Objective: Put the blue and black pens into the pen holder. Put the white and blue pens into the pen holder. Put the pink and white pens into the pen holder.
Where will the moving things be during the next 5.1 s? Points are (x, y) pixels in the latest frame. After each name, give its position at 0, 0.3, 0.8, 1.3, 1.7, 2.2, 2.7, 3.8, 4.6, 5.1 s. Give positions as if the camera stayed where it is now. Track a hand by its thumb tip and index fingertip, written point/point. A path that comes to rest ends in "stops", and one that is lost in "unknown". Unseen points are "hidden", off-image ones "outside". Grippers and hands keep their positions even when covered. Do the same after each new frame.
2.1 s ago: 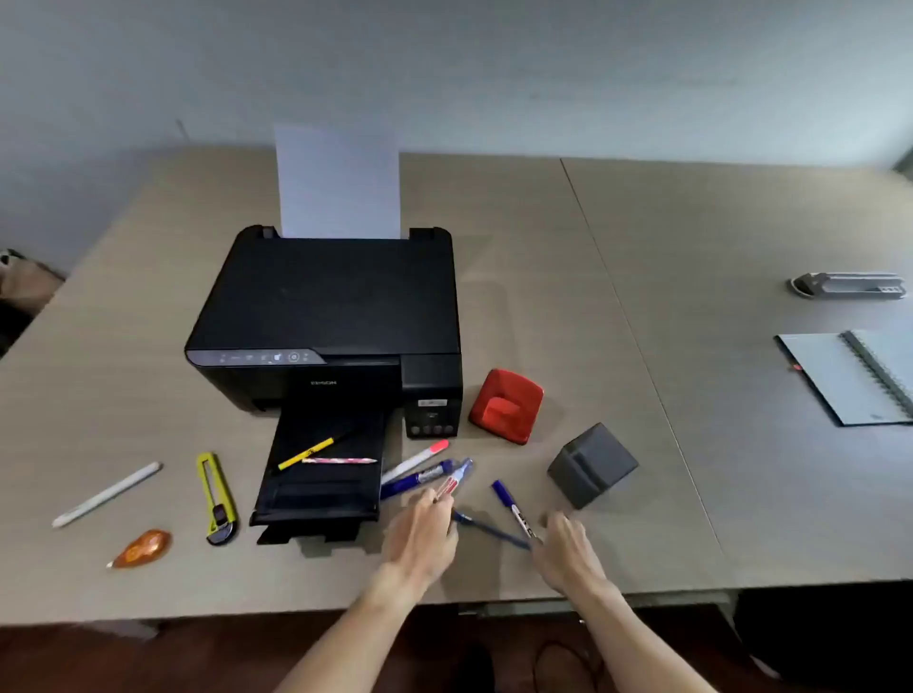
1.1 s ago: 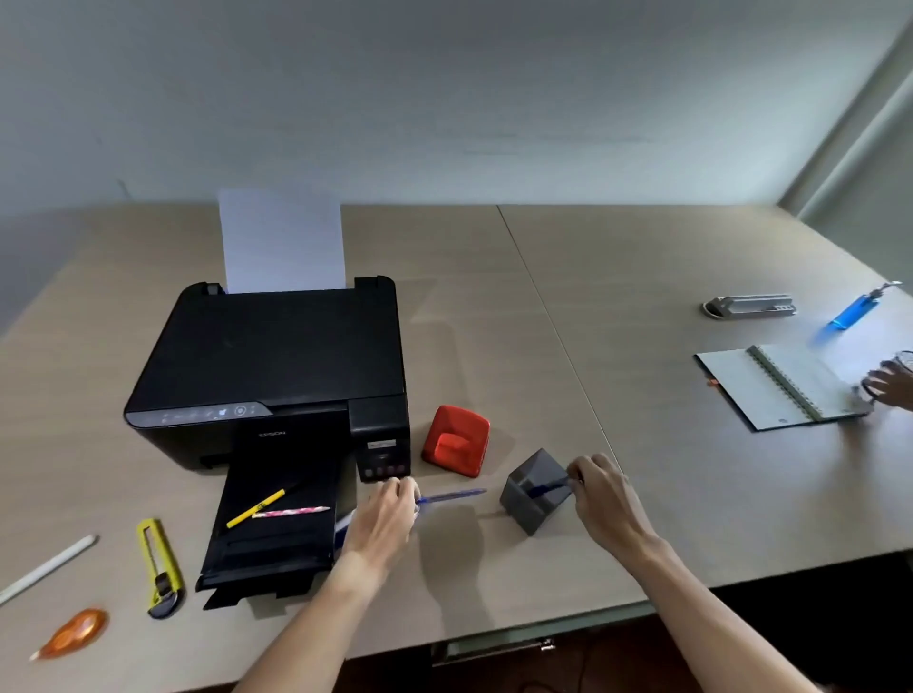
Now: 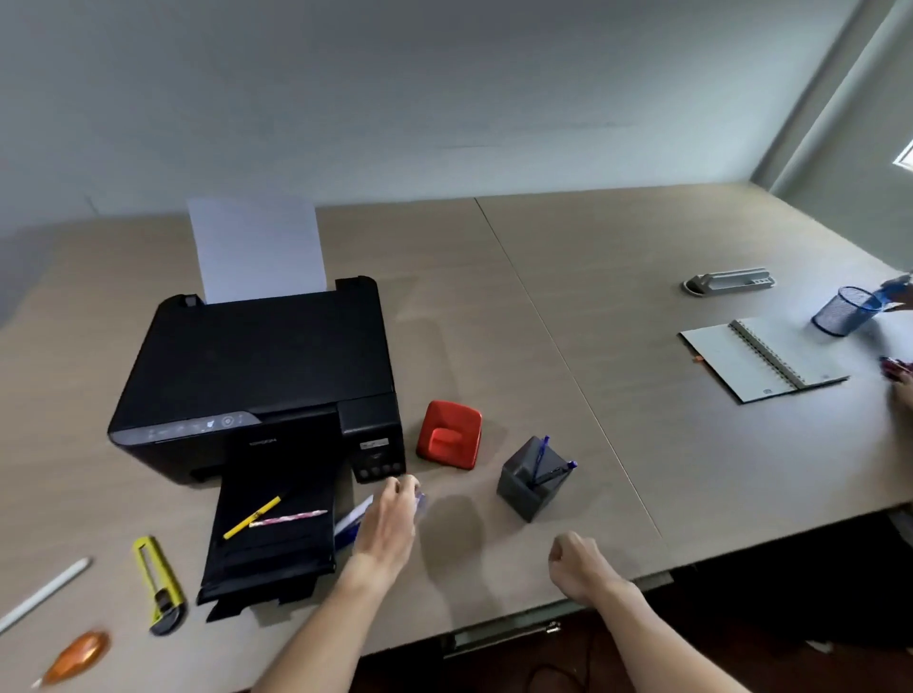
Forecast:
white marker with blue cap: (402, 522) (402, 522) (420, 551) (550, 525) (589, 443) (551, 475) stops
thick blue pen: (347, 536) (347, 536) (364, 512) (434, 494) (487, 439) (506, 457) (525, 477) stops
white pen with pink cap: (355, 513) (355, 513) (355, 513) (355, 513) (355, 513) (355, 513) (355, 513) (368, 521) (491, 510) (577, 472)
pink patterned pen: (288, 517) (288, 517) (288, 517) (288, 517) (288, 517) (288, 517) (288, 517) (288, 517) (330, 507) (457, 470)
left hand: (406, 512)/(416, 492) (362, 567)/(361, 545) (348, 561)/(349, 524) (420, 511)/(419, 506) (476, 450)/(481, 442) (490, 459)/(496, 455) (492, 470)/(501, 448) (266, 564)/(272, 558) (317, 518)/(317, 522) (444, 470)/(458, 465)
right hand: (565, 568)/(553, 572) (468, 560)/(459, 537) (446, 566)/(429, 542) (549, 538)/(548, 532) (577, 447)/(580, 446) (562, 474)/(560, 474) (596, 517)/(582, 503) (402, 531)/(378, 516) (538, 542)/(520, 530) (611, 472)/(601, 467)

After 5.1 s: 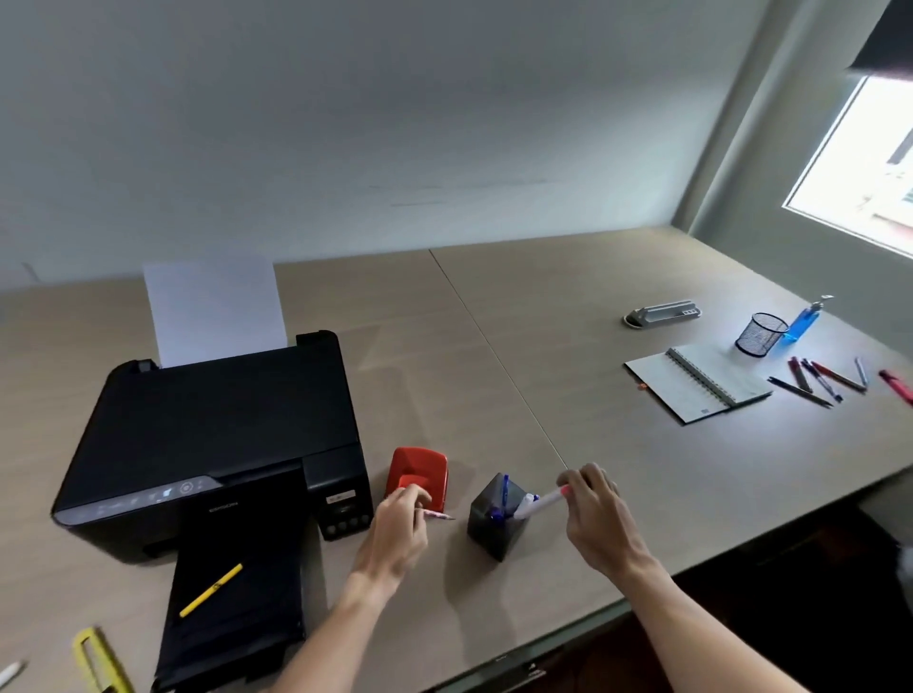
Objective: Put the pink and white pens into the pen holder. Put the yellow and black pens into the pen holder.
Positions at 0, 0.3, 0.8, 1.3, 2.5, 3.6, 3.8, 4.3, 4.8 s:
white pen with pink cap: (542, 502) (521, 513) (514, 522) stops
pink patterned pen: (428, 512) (471, 502) hidden hidden hidden hidden hidden hidden hidden
yellow and black pen: (218, 584) (218, 584) (218, 584) (218, 584) (227, 589) (521, 482) (525, 490) hidden hidden
yellow utility knife: (101, 666) (101, 666) (101, 666) (101, 666) (98, 685) (329, 553) (413, 499) (478, 492) (488, 504)
left hand: (415, 513)/(429, 506) (461, 492)/(473, 487) (478, 487)/(486, 476) (248, 594)/(267, 583) outside (307, 565)/(320, 547) (399, 504)/(406, 489) (468, 482)/(476, 474) (439, 499)/(444, 505)
right hand: (573, 498)/(563, 494) (539, 513)/(524, 495) (573, 551)/(561, 542) (414, 577)/(407, 567) (303, 610)/(275, 581) (583, 499)/(555, 473) (580, 501)/(548, 473) (561, 525)/(547, 503) (522, 569)/(525, 583)

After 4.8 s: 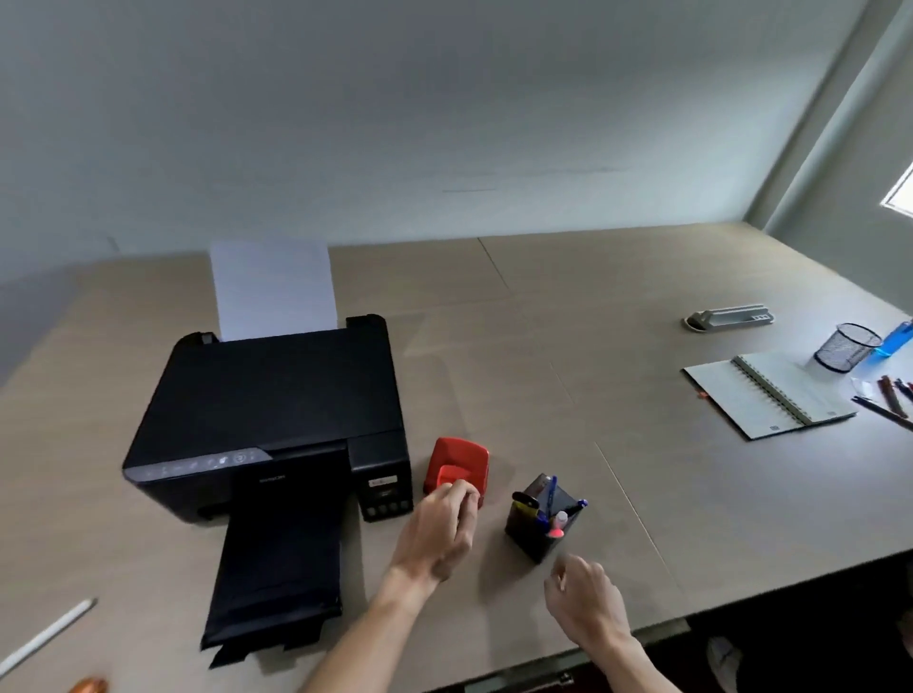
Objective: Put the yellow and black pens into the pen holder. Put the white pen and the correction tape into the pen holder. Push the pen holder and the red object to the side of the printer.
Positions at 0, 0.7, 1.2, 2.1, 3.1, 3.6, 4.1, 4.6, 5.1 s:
white pen with green tip: (44, 637) (44, 637) (15, 660) (285, 543) (524, 491) (543, 502) (548, 469) stops
orange correction tape: (88, 686) (88, 686) outside (405, 518) (547, 505) (533, 482) stops
dark square pen holder: (542, 520) (542, 520) (542, 520) (542, 520) (542, 520) (541, 524) (533, 517) (544, 499) (529, 476)
left hand: (475, 495)/(479, 502) (12, 679)/(13, 662) outside (228, 559)/(240, 570) (507, 466)/(511, 472) (535, 484)/(545, 466) (471, 454)/(470, 447) (464, 486)/(473, 434) (456, 465)/(456, 414)
right hand: (556, 575)/(559, 590) (127, 617)/(136, 614) outside (386, 527)/(383, 526) (566, 492)/(563, 504) (539, 544)/(571, 495) (529, 546)/(562, 508) (546, 517)/(568, 482) (546, 490)/(541, 443)

